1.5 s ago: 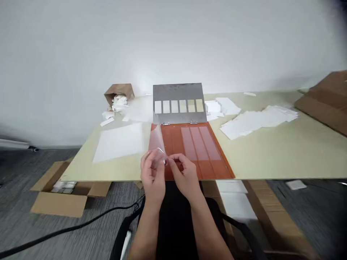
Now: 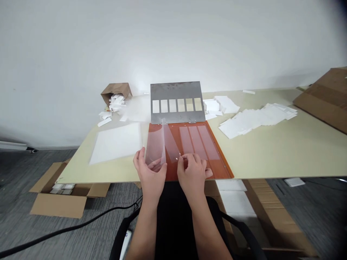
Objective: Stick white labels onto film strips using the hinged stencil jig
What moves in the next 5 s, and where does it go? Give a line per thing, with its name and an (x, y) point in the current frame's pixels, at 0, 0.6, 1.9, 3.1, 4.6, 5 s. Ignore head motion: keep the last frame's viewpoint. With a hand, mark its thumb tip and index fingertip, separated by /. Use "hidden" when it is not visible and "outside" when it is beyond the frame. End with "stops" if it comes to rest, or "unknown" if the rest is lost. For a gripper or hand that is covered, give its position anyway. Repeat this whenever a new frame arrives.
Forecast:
clear plastic backing sheet: (155, 144) (159, 145) (156, 144) (153, 144) (142, 147) (139, 146)
left hand: (165, 162)/(146, 146) (170, 161)/(153, 145) (167, 159)/(149, 145) (159, 159)/(146, 146) (157, 169)/(124, 144) (159, 168)/(122, 146)
right hand: (183, 159)/(181, 161) (186, 161)/(185, 163) (185, 163)/(183, 159) (165, 164)/(163, 164) (170, 160)/(168, 163) (171, 161)/(170, 164)

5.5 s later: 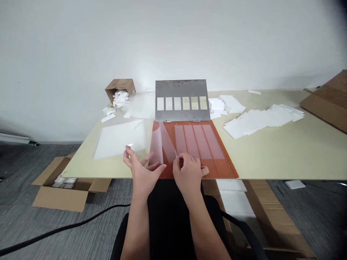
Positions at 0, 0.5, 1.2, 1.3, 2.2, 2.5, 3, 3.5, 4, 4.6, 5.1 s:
clear plastic backing sheet: (146, 142) (147, 142) (146, 142) (146, 142) (141, 140) (140, 140) (141, 140) (140, 141) (140, 140) (141, 137) (138, 138)
left hand: (166, 163)/(127, 142) (168, 162)/(129, 141) (165, 161)/(125, 141) (165, 161)/(126, 141) (159, 155)/(127, 139) (153, 155)/(125, 141) (148, 154)/(141, 145) (147, 155)/(135, 147) (150, 157)/(136, 147) (148, 159)/(131, 147) (147, 159)/(129, 147)
right hand: (179, 159)/(177, 162) (180, 161)/(179, 162) (184, 159)/(183, 160) (184, 159)/(182, 160) (172, 162)/(172, 159) (172, 162)/(172, 157) (171, 161)/(172, 153) (151, 168)/(153, 162) (153, 167)/(151, 165) (155, 166)/(149, 164) (152, 167)/(150, 169)

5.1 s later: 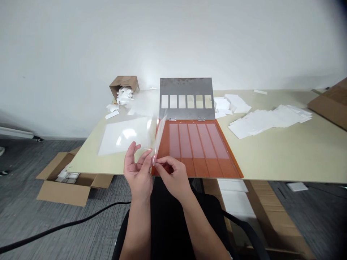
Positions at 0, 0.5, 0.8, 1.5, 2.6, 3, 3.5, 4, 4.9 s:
clear plastic backing sheet: (144, 134) (141, 144) (138, 144) (136, 145) (140, 126) (140, 136) stops
translucent film strip: (159, 136) (157, 153) (157, 151) (159, 147) (151, 135) (157, 142) (160, 141) stops
left hand: (152, 156)/(135, 144) (163, 164)/(125, 140) (159, 162)/(120, 140) (155, 156)/(116, 140) (141, 151)/(142, 142) (148, 144)/(132, 137) (149, 144)/(129, 137) (147, 147)/(129, 138) (145, 148)/(126, 140)
right hand: (157, 164)/(154, 166) (164, 160)/(162, 163) (164, 161)/(163, 164) (167, 163)/(166, 166) (159, 154)/(159, 160) (164, 158)/(164, 161) (168, 158)/(167, 161) stops

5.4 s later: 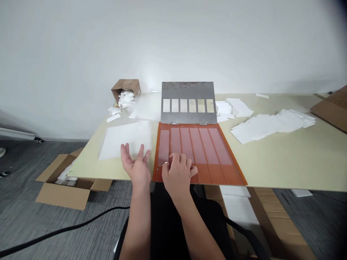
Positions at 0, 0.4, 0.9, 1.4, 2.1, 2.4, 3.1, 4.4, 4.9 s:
clear plastic backing sheet: (137, 139) (135, 139) (134, 137) (134, 138) (130, 139) (130, 139) (130, 139) hidden hidden
hinged metal stencil lid: (188, 103) (188, 103) (188, 103) (188, 103) (188, 103) (188, 103) (187, 104) (194, 150) (193, 153)
left hand: (142, 150)/(120, 142) (135, 151)/(115, 140) (140, 152)/(145, 145) (136, 146)/(138, 141) (107, 152)/(83, 149) (114, 148)/(91, 146) (126, 148)/(100, 140) (167, 171)/(169, 170) (136, 99)/(139, 99)
right hand: (171, 164)/(170, 160) (164, 162)/(165, 159) (165, 162)/(165, 155) (225, 177)/(226, 171) (215, 138)/(211, 134) (201, 104)/(199, 97) (181, 87)/(188, 82) (197, 168)/(197, 162) (196, 170)/(196, 163)

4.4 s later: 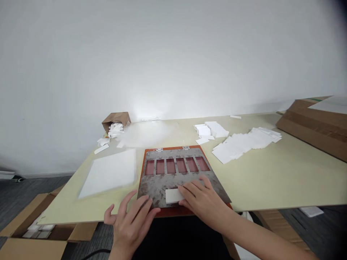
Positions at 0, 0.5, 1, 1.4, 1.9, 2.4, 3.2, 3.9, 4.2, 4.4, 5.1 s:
small stack of white labels: (203, 130) (203, 130) (203, 130) (203, 130) (204, 127) (181, 139) (175, 146) (174, 144) (171, 143) (168, 145) (168, 146)
white rectangular label: hidden hidden hidden hidden hidden hidden hidden (184, 144) (199, 152) (201, 157) (203, 161)
left hand: (150, 204)/(151, 203) (119, 136)/(123, 134) (144, 146)/(147, 145) (144, 146)/(147, 145) (145, 146)/(148, 145) (168, 148)/(168, 140) (171, 147)/(176, 141) (172, 146)/(173, 140) (168, 144)/(168, 138) (165, 146)/(165, 140) (165, 147)/(165, 142)
right hand: (180, 198)/(179, 191) (181, 200)/(180, 192) (206, 148)/(205, 145) (207, 132)/(202, 129) (206, 131)/(204, 132) (182, 139)/(183, 139) (180, 144)/(178, 142) (189, 141)/(191, 142) (200, 148)/(201, 147) (203, 152)/(204, 151) (205, 157)/(205, 156)

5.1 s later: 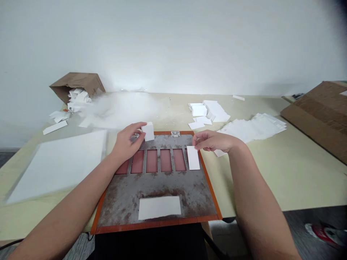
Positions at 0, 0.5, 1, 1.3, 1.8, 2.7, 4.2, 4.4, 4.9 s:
white rectangular label: hidden hidden hidden hidden hidden (162, 137) (180, 160) stops
left hand: (144, 133)/(145, 126) (143, 133)/(145, 126) (143, 133)/(146, 125) (144, 133)/(146, 125) (145, 134)/(148, 127) stops
right hand: (196, 150)/(196, 148) (197, 151)/(197, 148) (196, 151)/(196, 149) (196, 151)/(195, 149) (193, 153)/(197, 148) (167, 138)/(162, 136) (180, 151)/(181, 151) (180, 151)/(181, 151) (180, 154)/(180, 151)

